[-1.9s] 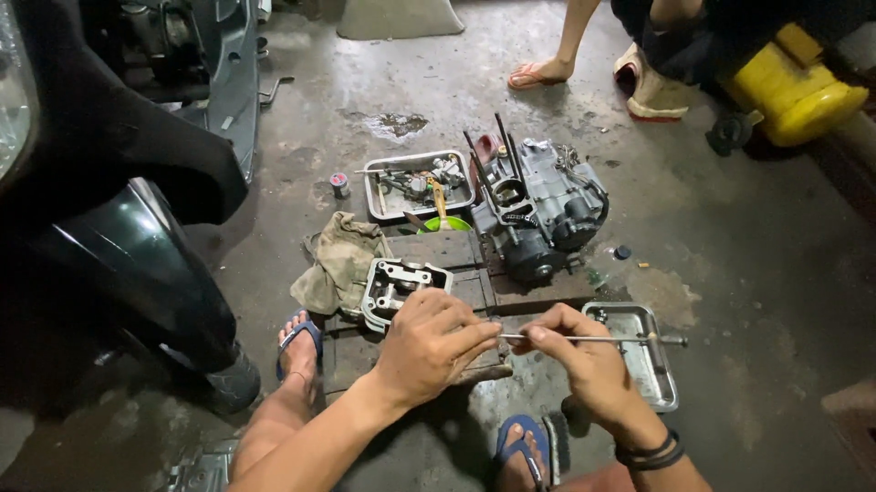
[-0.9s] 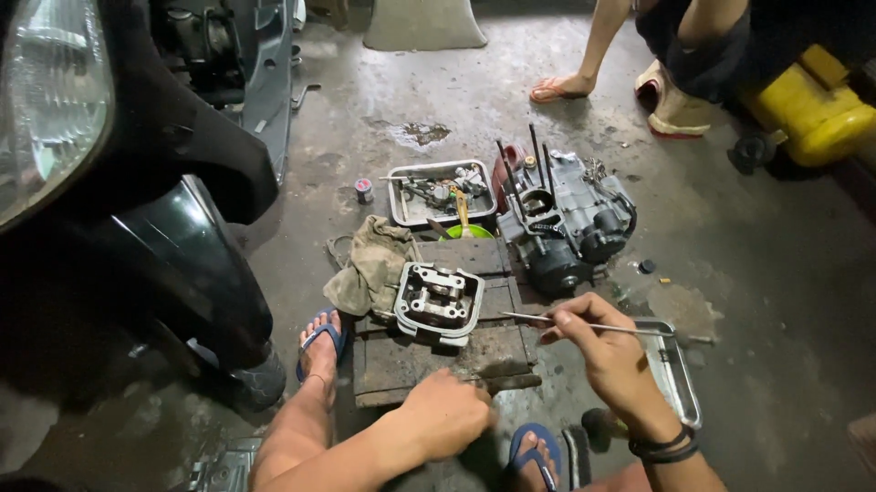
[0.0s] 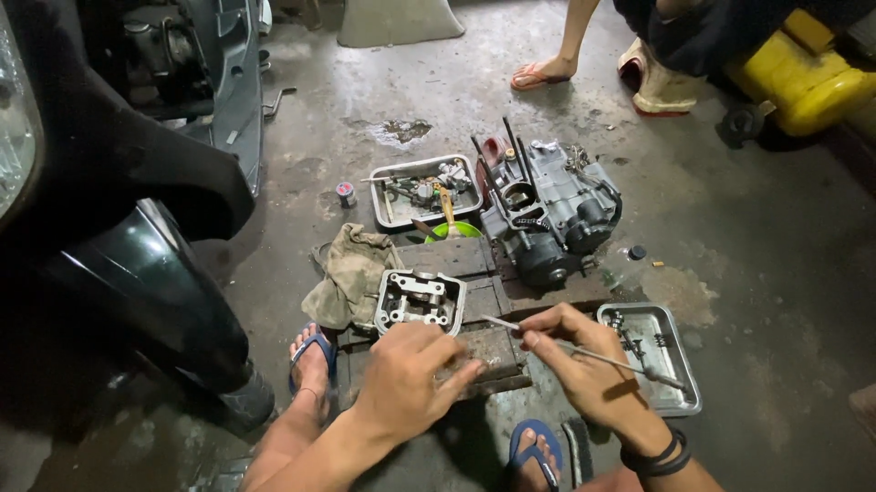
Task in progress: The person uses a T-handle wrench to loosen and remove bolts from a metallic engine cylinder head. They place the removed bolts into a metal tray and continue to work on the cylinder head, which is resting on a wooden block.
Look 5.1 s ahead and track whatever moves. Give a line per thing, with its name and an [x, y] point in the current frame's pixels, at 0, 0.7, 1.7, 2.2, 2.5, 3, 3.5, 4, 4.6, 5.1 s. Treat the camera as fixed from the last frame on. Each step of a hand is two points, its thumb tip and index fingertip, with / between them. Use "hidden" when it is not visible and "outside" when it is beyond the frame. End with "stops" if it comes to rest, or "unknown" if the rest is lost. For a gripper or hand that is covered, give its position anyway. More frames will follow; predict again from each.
metal T-handle wrench: [591, 354] [583, 361] [589, 359] [604, 370] [609, 382] [623, 365] [621, 349] [593, 378] [552, 398] [503, 401]
metallic engine cylinder head: [420, 303] [420, 303] [420, 303] [420, 303] [420, 303] [420, 303] [420, 303] [429, 315] [409, 328] [375, 331]
left hand: [477, 363]/[462, 354] [470, 359]/[473, 345] [465, 367]/[464, 360] [473, 381]/[472, 376] [478, 387]/[478, 380] [476, 379]/[447, 382] [448, 364]/[438, 258] [432, 356]/[435, 284] [416, 377]/[412, 311] [401, 379]/[374, 313]
right hand: [527, 342]/[523, 333] [521, 359]/[514, 358] [521, 370]/[507, 356] [508, 382]/[491, 373] [512, 386]/[506, 378] [531, 349]/[521, 337] [547, 339]/[522, 339] [532, 351]/[519, 341] [498, 377]/[484, 367] [465, 389]/[464, 368]

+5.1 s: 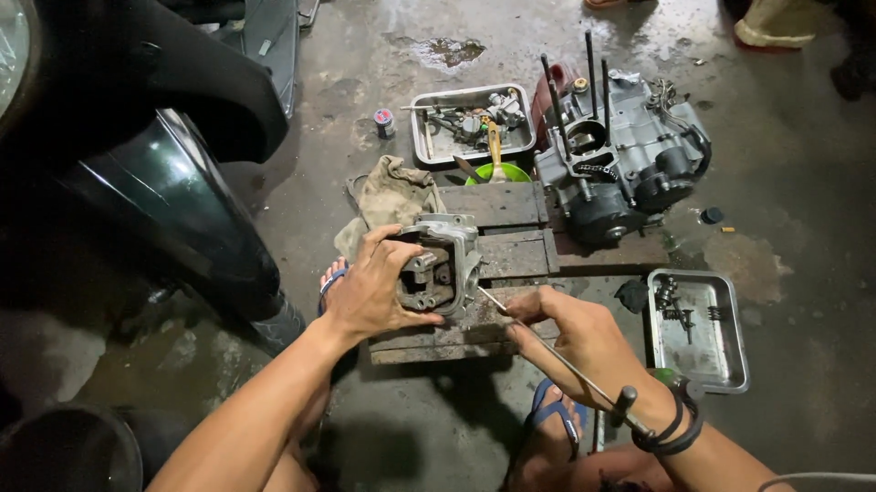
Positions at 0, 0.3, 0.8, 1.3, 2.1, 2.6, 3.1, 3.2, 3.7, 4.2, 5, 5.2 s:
metal T-handle wrench: [558, 355] [549, 346] [549, 339] [544, 326] [543, 322] [545, 323] [545, 324] [545, 323] [543, 324] [543, 323] [555, 336] [558, 344]
left hand: [442, 318]/[420, 247] [451, 320]/[430, 241] [461, 319]/[446, 251] [461, 317]/[450, 255] [461, 317]/[451, 257] [463, 319]/[454, 261] [466, 319]/[452, 258] [467, 319]/[452, 258] [463, 316]/[451, 253] [464, 317]/[452, 253] [457, 323]/[444, 266] [455, 336]/[442, 270]
right hand: [517, 338]/[518, 316] [505, 319]/[505, 313] [498, 309]/[506, 312] [501, 302]/[506, 310] [497, 296]/[505, 303] [503, 295]/[510, 308] [502, 293]/[509, 308] [501, 294]/[504, 312] [500, 299]/[505, 308] [495, 297]/[507, 307] [505, 314]/[503, 305] [504, 321]/[505, 325]

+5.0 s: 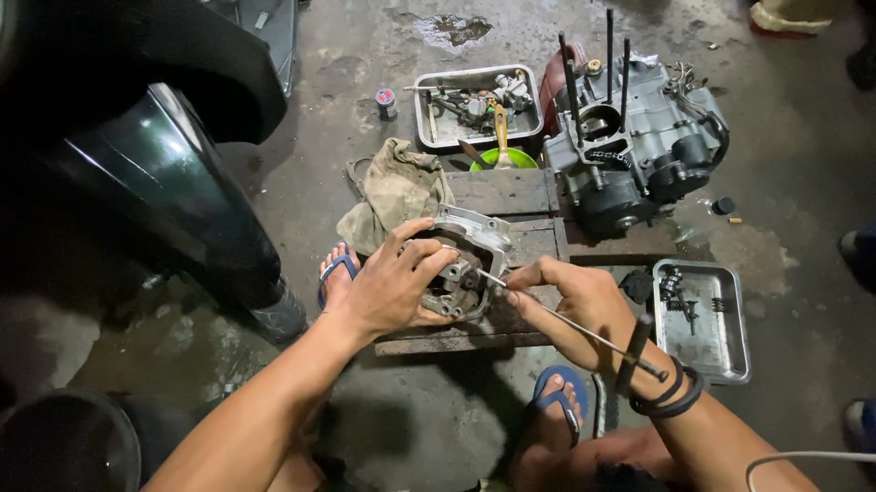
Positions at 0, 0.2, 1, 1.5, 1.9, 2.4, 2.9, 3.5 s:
metal T-handle wrench: [569, 323] [573, 331] [543, 335] [551, 332] [545, 334] [559, 323] [568, 325] [571, 324]
left hand: [467, 308]/[454, 249] [465, 321]/[451, 253] [450, 346]/[454, 271] [467, 327]/[456, 258] [472, 322]/[459, 254] [478, 319]/[471, 261] [477, 319]/[467, 258] [470, 314]/[468, 256]
right hand: [518, 300]/[515, 290] [517, 307]/[518, 311] [497, 318]/[505, 329] [500, 310]/[505, 317] [497, 311]/[508, 316] [503, 307]/[516, 317] [504, 319]/[507, 319] [519, 317]/[515, 316]

